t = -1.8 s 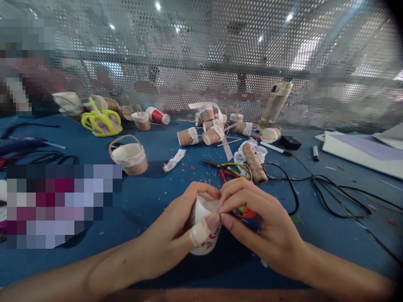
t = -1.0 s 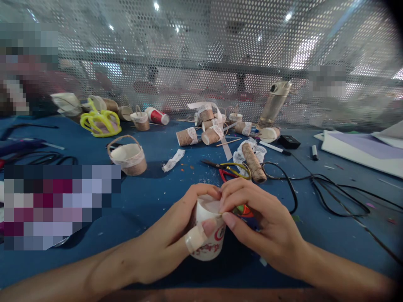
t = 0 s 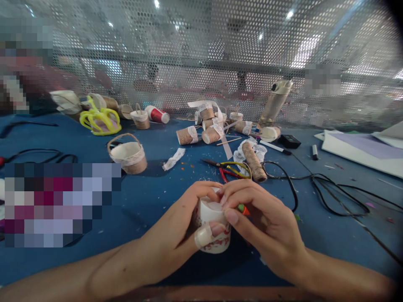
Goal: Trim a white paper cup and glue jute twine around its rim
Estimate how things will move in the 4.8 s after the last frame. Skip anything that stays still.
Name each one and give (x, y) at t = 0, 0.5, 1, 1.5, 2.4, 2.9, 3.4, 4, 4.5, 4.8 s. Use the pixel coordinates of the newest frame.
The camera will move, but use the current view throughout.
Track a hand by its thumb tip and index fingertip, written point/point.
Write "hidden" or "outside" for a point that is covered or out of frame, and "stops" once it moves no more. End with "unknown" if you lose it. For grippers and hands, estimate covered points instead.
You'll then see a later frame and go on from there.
white printed paper cup: (213, 224) (213, 225) (209, 222) (202, 217) (162, 196) (179, 192) (180, 187) (186, 196) (191, 201) (192, 199)
blue hot glue gun: (250, 220) (250, 220) (250, 220) (250, 220) (250, 220) (248, 235) (301, 225) (279, 210) (278, 223) (275, 224)
jute twine strand: (222, 210) (223, 211) (219, 201) (214, 217) (189, 174) (204, 183) (202, 180) (204, 195) (205, 203) (205, 202)
left hand: (218, 223)/(224, 203) (215, 224)/(221, 199) (211, 211)/(218, 192) (216, 206)/(219, 197) (149, 188)/(171, 154) (173, 187)/(185, 163) (182, 182)/(189, 160) (188, 195)/(194, 171) (195, 204)/(198, 177) (199, 201)/(197, 176)
right hand: (228, 216)/(226, 218) (230, 216)/(223, 215) (227, 213)/(219, 203) (221, 224)/(215, 231) (251, 214)/(242, 219) (276, 236)/(248, 227) (289, 211)/(285, 219) (253, 214)/(261, 210) (255, 221)/(268, 218) (255, 211)/(267, 218)

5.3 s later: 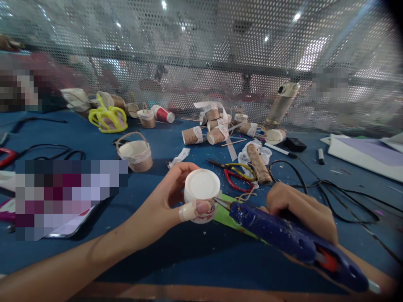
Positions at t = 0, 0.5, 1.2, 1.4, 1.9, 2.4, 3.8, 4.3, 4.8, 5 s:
white printed paper cup: (201, 195) (200, 194) (201, 194) (201, 195) (202, 194) (203, 193) (203, 194) (204, 193) (202, 192) (181, 168)
blue hot glue gun: (291, 239) (291, 241) (291, 246) (293, 238) (295, 242) (293, 243) (299, 240) (299, 242) (289, 216) (289, 210)
jute twine strand: (215, 205) (215, 202) (215, 203) (215, 199) (216, 200) (216, 201) (217, 198) (218, 198) (218, 195) (205, 163)
left hand: (212, 203)/(201, 177) (217, 203)/(199, 175) (216, 202)/(199, 175) (213, 202)/(203, 176) (208, 202)/(205, 174) (209, 202)/(206, 174) (200, 193)/(207, 168) (197, 192)/(206, 168) (197, 188)/(204, 165) (177, 164)/(180, 147)
right hand: (266, 205)/(276, 224) (268, 204)/(279, 226) (268, 206)/(281, 227) (271, 202)/(283, 223) (270, 206)/(285, 226) (270, 206)/(284, 227) (275, 205)/(293, 227) (274, 206)/(292, 227) (269, 204)/(282, 210) (268, 200)/(277, 206)

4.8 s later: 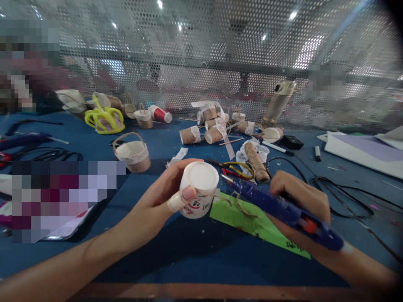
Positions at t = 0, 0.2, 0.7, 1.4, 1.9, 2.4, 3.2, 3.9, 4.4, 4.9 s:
white printed paper cup: (198, 190) (177, 167) (194, 187) (199, 196) (201, 199) (205, 201) (206, 206) (206, 212) (207, 217) (203, 217)
blue hot glue gun: (285, 212) (285, 207) (248, 216) (248, 228) (248, 228) (248, 228) (248, 228) (248, 228) (248, 228) hidden
jute twine strand: (214, 194) (201, 162) (213, 192) (214, 200) (220, 201) (222, 204) (223, 209) (224, 211) (224, 216) (219, 210)
left hand: (193, 187)/(201, 164) (173, 163)/(176, 147) (195, 186)/(197, 163) (207, 203)/(205, 173) (209, 205)/(208, 175) (212, 212)/(212, 177) (210, 219)/(214, 181) (207, 211)/(217, 180) (208, 212)/(221, 184) (201, 195)/(216, 178)
right hand: (265, 201)/(277, 207) (264, 198)/(273, 203) (262, 221)/(242, 207) (223, 208)/(224, 205) (228, 202)/(231, 204) (228, 203)/(231, 206) (227, 208)/(232, 209) (229, 209)/(231, 208) (235, 213)/(230, 214) (236, 216)/(225, 212)

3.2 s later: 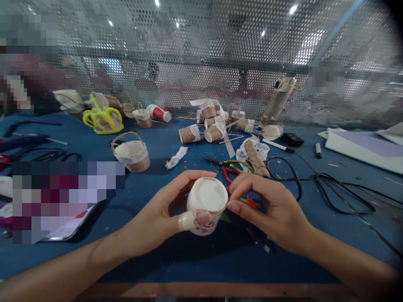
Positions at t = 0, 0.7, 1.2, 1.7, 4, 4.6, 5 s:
white printed paper cup: (207, 206) (206, 211) (207, 216) (203, 216) (194, 190) (201, 200) (202, 201)
blue hot glue gun: (248, 226) (248, 226) (248, 226) hidden (317, 224) hidden hidden
jute twine strand: (224, 208) (224, 210) (225, 215) (219, 209) (211, 179) (213, 192) (214, 196)
left hand: (210, 218)/(214, 179) (207, 210)/(217, 179) (208, 211)/(221, 183) (201, 194)/(216, 177) (193, 170)/(206, 171) (202, 191)/(211, 172) (204, 197)/(210, 174)
right hand: (227, 207)/(233, 208) (230, 207)/(231, 207) (235, 212)/(231, 213) (237, 215)/(225, 211) (287, 206)/(296, 219) unknown

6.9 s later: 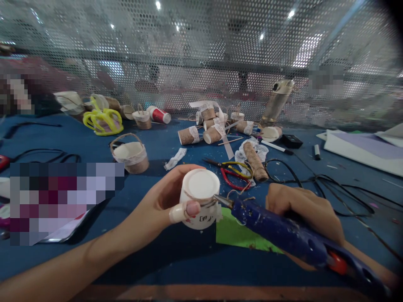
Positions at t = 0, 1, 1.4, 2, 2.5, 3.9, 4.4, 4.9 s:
white printed paper cup: (200, 199) (201, 197) (201, 196) (199, 192) (199, 196) (207, 204) stops
blue hot glue gun: (295, 239) (292, 226) (293, 228) (284, 233) (273, 198) (265, 189) (264, 188) (260, 189)
jute twine strand: (210, 201) (212, 196) (212, 197) (208, 195) (209, 194) (220, 206) stops
left hand: (200, 204)/(204, 172) (201, 203)/(202, 171) (200, 199)/(203, 172) (205, 201)/(200, 172) (203, 196)/(201, 173) (213, 210)/(210, 182) (214, 211)/(214, 185) (212, 214)/(215, 183)
right hand: (273, 225)/(287, 224) (266, 213)/(282, 216) (263, 215)/(281, 217) (262, 221)/(276, 220) (239, 201)/(248, 191) (229, 202)/(238, 197) (230, 202)/(238, 197) (228, 206)/(238, 197)

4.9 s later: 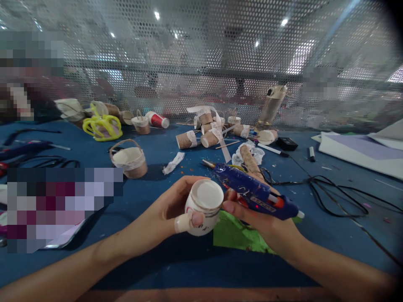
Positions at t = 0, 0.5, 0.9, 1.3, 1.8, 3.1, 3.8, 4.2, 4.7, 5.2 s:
white printed paper cup: (203, 207) (203, 209) (203, 210) (201, 208) (193, 199) (191, 195) (190, 195) (191, 196) (193, 199) (192, 200)
blue hot glue gun: (253, 191) (252, 193) (254, 194) (259, 197) (285, 215) (282, 239) (282, 235) (284, 236) (286, 234) (287, 231)
jute twine strand: (215, 211) (213, 215) (214, 211) (213, 205) (204, 199) (200, 201) (199, 200) (200, 201) (203, 203) (202, 204)
left hand: (207, 217)/(210, 187) (198, 219)/(211, 183) (206, 220)/(212, 181) (200, 204)/(211, 185) (197, 206)/(202, 174) (197, 212)/(195, 175) (194, 211)/(194, 174) (189, 214)/(193, 172) (185, 209)/(195, 172) (180, 207)/(191, 174)
right hand: (222, 208)/(232, 200) (222, 211)/(231, 200) (221, 211)/(232, 199) (224, 206)/(233, 199) (248, 213)/(262, 216) (248, 220)/(268, 229) (250, 215)/(269, 227) (251, 214)/(271, 226) (253, 212)/(272, 226) (255, 211)/(273, 223)

